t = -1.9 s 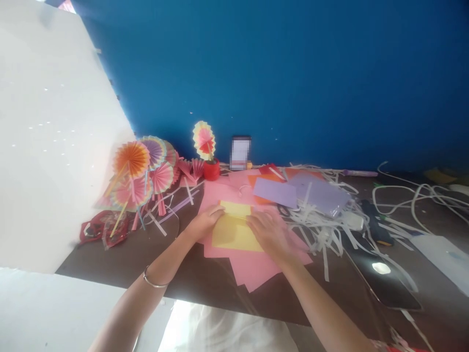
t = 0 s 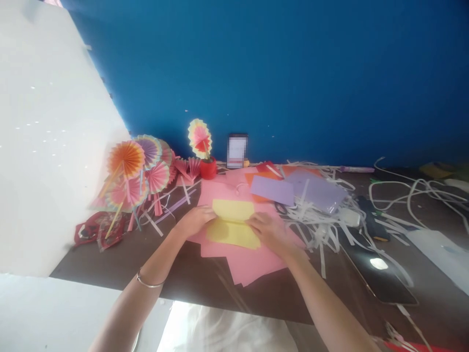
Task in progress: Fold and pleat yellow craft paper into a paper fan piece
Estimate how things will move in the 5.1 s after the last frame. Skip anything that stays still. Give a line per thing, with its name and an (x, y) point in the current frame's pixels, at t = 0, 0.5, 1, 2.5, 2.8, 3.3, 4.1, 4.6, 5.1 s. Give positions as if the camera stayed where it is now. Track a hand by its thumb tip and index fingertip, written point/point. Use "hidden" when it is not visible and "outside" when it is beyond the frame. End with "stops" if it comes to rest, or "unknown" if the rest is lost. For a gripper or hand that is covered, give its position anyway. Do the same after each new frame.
yellow pleated craft paper: (233, 232) (234, 231) (232, 232) (234, 232) (234, 231) (231, 228) (229, 227) (230, 224) (229, 221)
left hand: (215, 218)/(218, 221) (211, 224)/(215, 227) (223, 222)/(221, 219) (227, 223)/(228, 223) (221, 219)/(224, 217) (219, 222)/(224, 221) (220, 222)/(226, 223) (215, 217)/(216, 221) (216, 213)/(208, 218)
right hand: (255, 226)/(246, 228) (250, 226)/(247, 231) (248, 223)/(251, 230) (246, 223)/(244, 226) (254, 220)/(251, 221) (255, 226)/(246, 228) (243, 227)/(238, 231) (249, 222)/(248, 230) (248, 217)/(253, 225)

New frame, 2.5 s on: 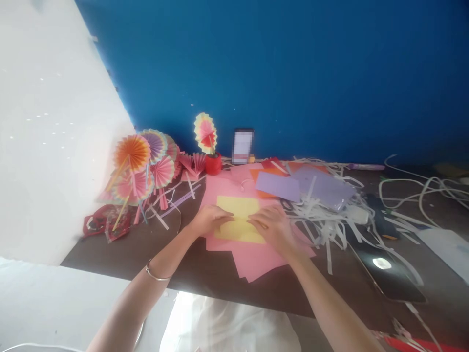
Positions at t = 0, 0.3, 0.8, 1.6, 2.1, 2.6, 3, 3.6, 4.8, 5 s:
yellow pleated craft paper: (240, 227) (240, 226) (236, 224) (234, 222) (235, 219) (235, 216) (235, 215) (234, 217) (237, 218) (237, 216)
left hand: (232, 218)/(233, 218) (226, 214)/(229, 212) (224, 217)/(229, 216) (225, 217)/(231, 218) (220, 212)/(220, 216) (221, 208)/(213, 213) (222, 209)/(211, 212) (222, 216)/(234, 214) (226, 214)/(230, 215) (225, 211)/(228, 212)
right hand: (252, 218)/(250, 221) (260, 215)/(256, 217) (260, 221)/(251, 224) (248, 223)/(243, 226) (254, 218)/(254, 225) (253, 212)/(259, 221) (252, 214)/(257, 219) (248, 220)/(239, 219) (260, 219)/(252, 222) (260, 217)/(252, 216)

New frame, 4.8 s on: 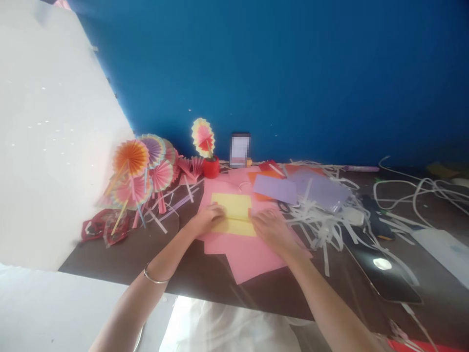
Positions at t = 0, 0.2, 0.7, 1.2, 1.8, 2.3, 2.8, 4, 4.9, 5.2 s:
left hand: (224, 217)/(228, 218) (223, 214)/(226, 215) (219, 211)/(222, 212) (222, 217)/(221, 218) (216, 217)/(221, 218) (212, 217)/(220, 219) (212, 222)/(213, 225) (224, 217)/(222, 219) (228, 218)/(228, 219) (235, 222)/(235, 219)

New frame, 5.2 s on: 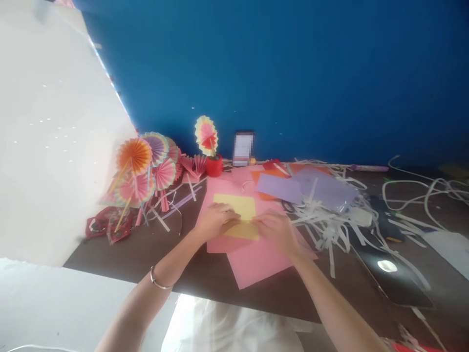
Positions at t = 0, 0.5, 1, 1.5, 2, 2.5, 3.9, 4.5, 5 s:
left hand: (238, 221)/(238, 218) (236, 221)/(237, 221) (233, 218)/(231, 219) (226, 214)/(225, 216) (223, 215)/(223, 216) (220, 216)/(224, 218) (216, 211)/(225, 212) (222, 222)/(236, 215) (229, 228)/(237, 217)
right hand: (255, 220)/(253, 223) (244, 234)/(242, 219) (253, 220)/(252, 225) (255, 219)/(253, 219) (258, 220)/(254, 225) (257, 221)/(252, 223) (257, 217)/(255, 221) (252, 227)/(241, 222) (260, 228)/(249, 223)

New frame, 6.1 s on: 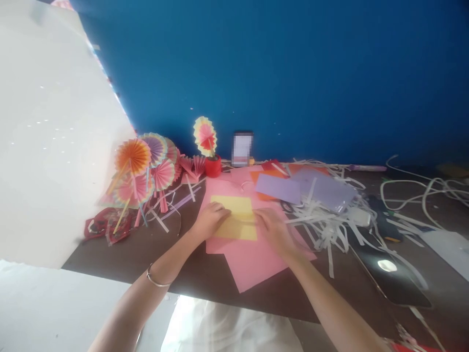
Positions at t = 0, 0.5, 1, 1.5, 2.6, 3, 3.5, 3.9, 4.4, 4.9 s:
left hand: (228, 215)/(230, 216) (230, 219)/(230, 217) (225, 218)/(222, 220) (221, 218)/(224, 219) (215, 225)/(215, 226) (224, 219)/(216, 222) (223, 223)/(220, 220) (222, 219)/(219, 221) (221, 215)/(218, 217) (229, 220)/(236, 217)
right hand: (259, 216)/(252, 214) (253, 218)/(253, 221) (254, 221)/(251, 224) (256, 222)/(252, 225) (254, 230)/(253, 236) (251, 226)/(253, 229) (253, 227)/(258, 230) (256, 221)/(253, 224) (254, 218)/(253, 221) (252, 222)/(248, 218)

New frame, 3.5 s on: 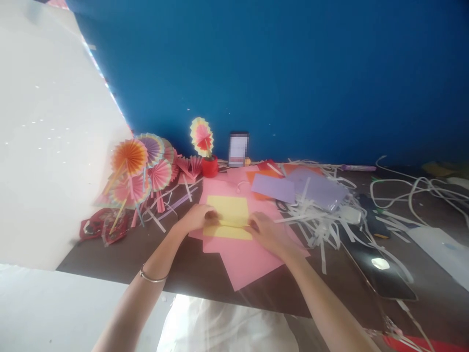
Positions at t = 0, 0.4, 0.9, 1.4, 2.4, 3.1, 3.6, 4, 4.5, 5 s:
yellow pleated craft paper: (232, 222) (232, 219) (233, 217) (233, 218) (234, 216) (236, 220) (235, 218) (234, 209) (230, 213) (230, 212)
left hand: (219, 222)/(216, 219) (218, 218)/(215, 220) (218, 214)/(214, 216) (225, 219)/(232, 216) (220, 213)/(224, 214) (223, 223)/(235, 222) (217, 217)/(228, 218) (225, 207)/(220, 195) (228, 207)/(228, 205) (220, 200)/(225, 199)
right hand: (248, 225)/(253, 229) (252, 220)/(248, 223) (250, 217)/(249, 220) (247, 221)/(244, 217) (253, 216)/(257, 219) (246, 224)/(240, 224) (251, 220)/(249, 226) (246, 216)/(244, 224) (238, 221)/(239, 228) (242, 221)/(241, 216)

